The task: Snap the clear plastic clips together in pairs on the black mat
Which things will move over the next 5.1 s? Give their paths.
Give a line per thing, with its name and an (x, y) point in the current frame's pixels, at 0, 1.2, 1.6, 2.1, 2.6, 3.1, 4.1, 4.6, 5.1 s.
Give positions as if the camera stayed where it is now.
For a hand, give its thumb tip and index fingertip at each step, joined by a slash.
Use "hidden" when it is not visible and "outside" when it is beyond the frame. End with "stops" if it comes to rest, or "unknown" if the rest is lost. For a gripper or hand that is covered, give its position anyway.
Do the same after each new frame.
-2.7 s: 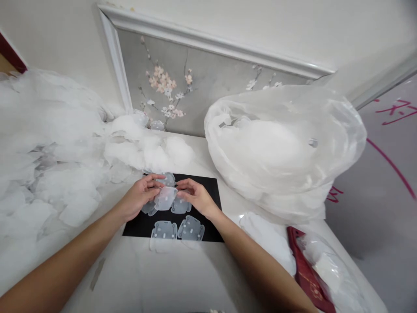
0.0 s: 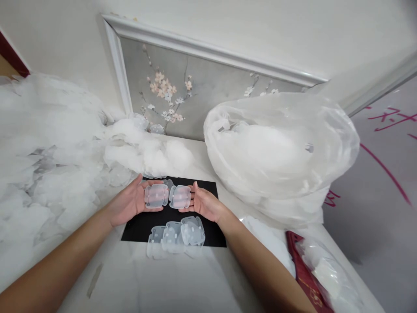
clear plastic clip: hidden (138, 190) (137, 184) (148, 189) (151, 193) (154, 194) (159, 202) (171, 198) (175, 196)
clear plastic clip: hidden (162, 190) (176, 190) (178, 193) (180, 192) (184, 194) hidden hidden hidden
left hand: (145, 173)/(161, 184) (136, 195)/(135, 190) (140, 187)/(136, 190) (148, 178)/(144, 183) (151, 179)/(151, 173) (137, 169)/(152, 174) (142, 174)/(162, 180) (123, 179)/(117, 169) (127, 184)/(121, 174)
right hand: (193, 180)/(179, 191) (165, 198)/(168, 197) (186, 181)/(187, 185) (190, 179)/(185, 185) (190, 177)/(185, 184) (188, 196)/(194, 194) (169, 206)/(161, 201) (180, 197)/(183, 200) (184, 193)/(189, 201)

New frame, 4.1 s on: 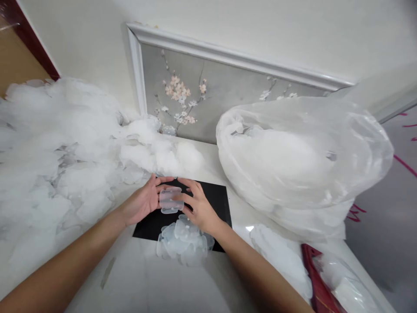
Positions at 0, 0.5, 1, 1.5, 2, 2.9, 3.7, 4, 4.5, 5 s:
clear plastic clip: (171, 200) (183, 198) (187, 196) hidden hidden hidden hidden hidden hidden hidden
clear plastic clip: hidden hidden (139, 177) (163, 186) (165, 193) (163, 184) (170, 190) (175, 194) (181, 197) (184, 203)
left hand: (157, 172)/(174, 179) (136, 176)/(130, 166) (140, 181)/(134, 171) (162, 179)/(158, 178) (171, 184)/(167, 185) (157, 175)/(164, 175) (162, 177)/(171, 182) (166, 179)/(175, 187) (157, 182)/(155, 176) (142, 176)/(142, 176)
right hand: (180, 205)/(172, 200) (192, 197)/(194, 201) (196, 193)/(200, 202) (179, 217)/(178, 202) (187, 199)/(184, 190) (203, 180)/(190, 186) (188, 196)/(191, 194) (190, 200)/(184, 180) (187, 193)/(187, 193) (192, 190)/(190, 194)

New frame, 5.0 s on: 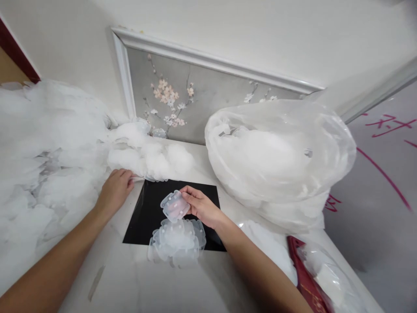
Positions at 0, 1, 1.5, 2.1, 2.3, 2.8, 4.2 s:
clear plastic clip: (136, 178) (164, 201) (165, 204) (154, 193) (157, 194) (161, 199) (161, 195)
clear plastic clip: hidden hidden (170, 201) (184, 195) (184, 195) (182, 197) (180, 195)
left hand: (132, 181)/(132, 181) (161, 190)/(169, 195) (162, 191)/(170, 199) (145, 179)/(157, 177) (145, 175)/(159, 177) (150, 178)/(163, 180) (158, 186)/(159, 178)
right hand: (182, 193)/(181, 197) (180, 203)/(168, 193) (178, 193)/(176, 188) (189, 184)/(188, 184) (187, 189)/(187, 186) (185, 191)/(183, 189) (185, 191)/(179, 188)

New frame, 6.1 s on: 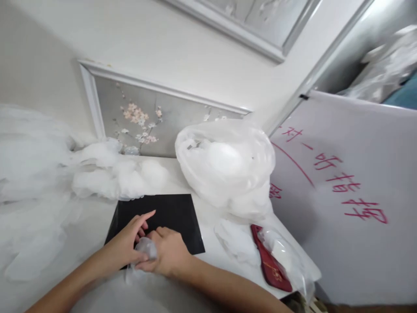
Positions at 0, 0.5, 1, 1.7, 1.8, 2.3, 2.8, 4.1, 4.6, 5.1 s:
bunch of clear plastic clips: hidden hidden hidden (150, 173) (154, 168) (158, 211) (161, 204) stops
clear plastic clip: hidden hidden hidden hidden hidden hidden (139, 225) (153, 231) stops
clear plastic clip: hidden hidden hidden hidden hidden hidden (179, 204) (179, 231) stops
left hand: (142, 253)/(153, 214) (131, 204)/(132, 198) (133, 211)/(136, 209) (131, 204)/(129, 191) (130, 203)/(128, 189) (137, 212)/(141, 209) (145, 214)/(139, 215) (148, 209)/(153, 211) (149, 212)/(156, 213) (146, 207)/(153, 212)
right hand: (138, 272)/(147, 240) (206, 137)/(213, 141) (225, 133)/(222, 133) (147, 172)/(150, 169) (150, 169)/(153, 167) (171, 207)/(170, 203) (178, 208)/(185, 202) (187, 212)/(177, 224) stops

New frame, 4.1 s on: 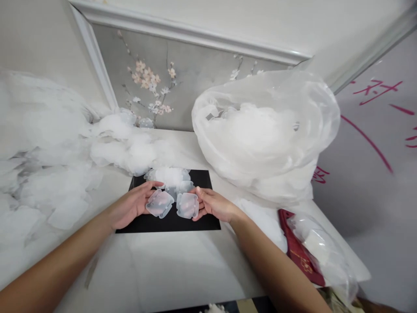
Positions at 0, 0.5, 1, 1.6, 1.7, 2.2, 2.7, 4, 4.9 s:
clear plastic clip: (160, 203) (159, 205) (159, 203) (158, 203) (153, 215) (144, 217) (145, 216) (126, 220) (132, 210)
clear plastic clip: (187, 205) (184, 206) (185, 206) (190, 207) (190, 209) (203, 197) (202, 207) (208, 215) (201, 202)
clear plastic clip: hidden hidden hidden hidden hidden (172, 192) (168, 195) (158, 209) (135, 209)
clear plastic clip: hidden hidden hidden hidden hidden (185, 194) (184, 201) (185, 208) hidden
left hand: (153, 181)/(161, 184) (154, 184)/(164, 186) (151, 179)/(161, 185) (151, 205)/(140, 208) (149, 207)/(143, 207) (151, 205)/(160, 201) (163, 197)/(163, 185) (156, 196)/(156, 199) (143, 183)/(133, 194)
right hand: (196, 187)/(186, 198) (195, 188)/(185, 198) (196, 188)/(185, 197) (192, 208)/(195, 207) (192, 206)/(192, 206) (199, 186)/(193, 184) (188, 196)/(189, 193) (188, 199)/(187, 196) (189, 178)/(191, 185)

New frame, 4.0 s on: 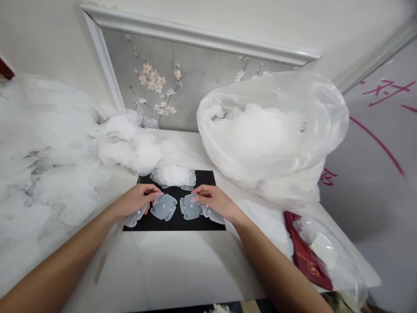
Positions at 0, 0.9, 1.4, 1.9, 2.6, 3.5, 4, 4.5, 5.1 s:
clear plastic clip: (134, 217) (139, 207) hidden hidden hidden (133, 204) (133, 205) (138, 203) hidden
clear plastic clip: (214, 214) (207, 201) (207, 197) (213, 203) (212, 204) (212, 205) (211, 206) (193, 193) (210, 210)
clear plastic clip: (164, 207) (142, 207) hidden hidden hidden hidden hidden hidden hidden
clear plastic clip: hidden hidden (195, 174) (187, 198) (186, 199) (187, 201) (186, 201) hidden hidden
left hand: (162, 194)/(161, 198) (150, 181)/(140, 192) (175, 178)/(171, 168) (173, 174)/(170, 170) (175, 175)/(174, 170) (159, 175)/(162, 189) (160, 178)/(162, 189) (155, 170)/(148, 187) (163, 181)/(164, 175)
right hand: (194, 198)/(192, 195) (194, 178)/(197, 184) (197, 173)/(197, 177) (192, 188)/(189, 189) (194, 183)/(188, 191) (194, 181)/(185, 194) (193, 181)/(185, 190) (178, 174)/(186, 176) (191, 194)/(193, 190)

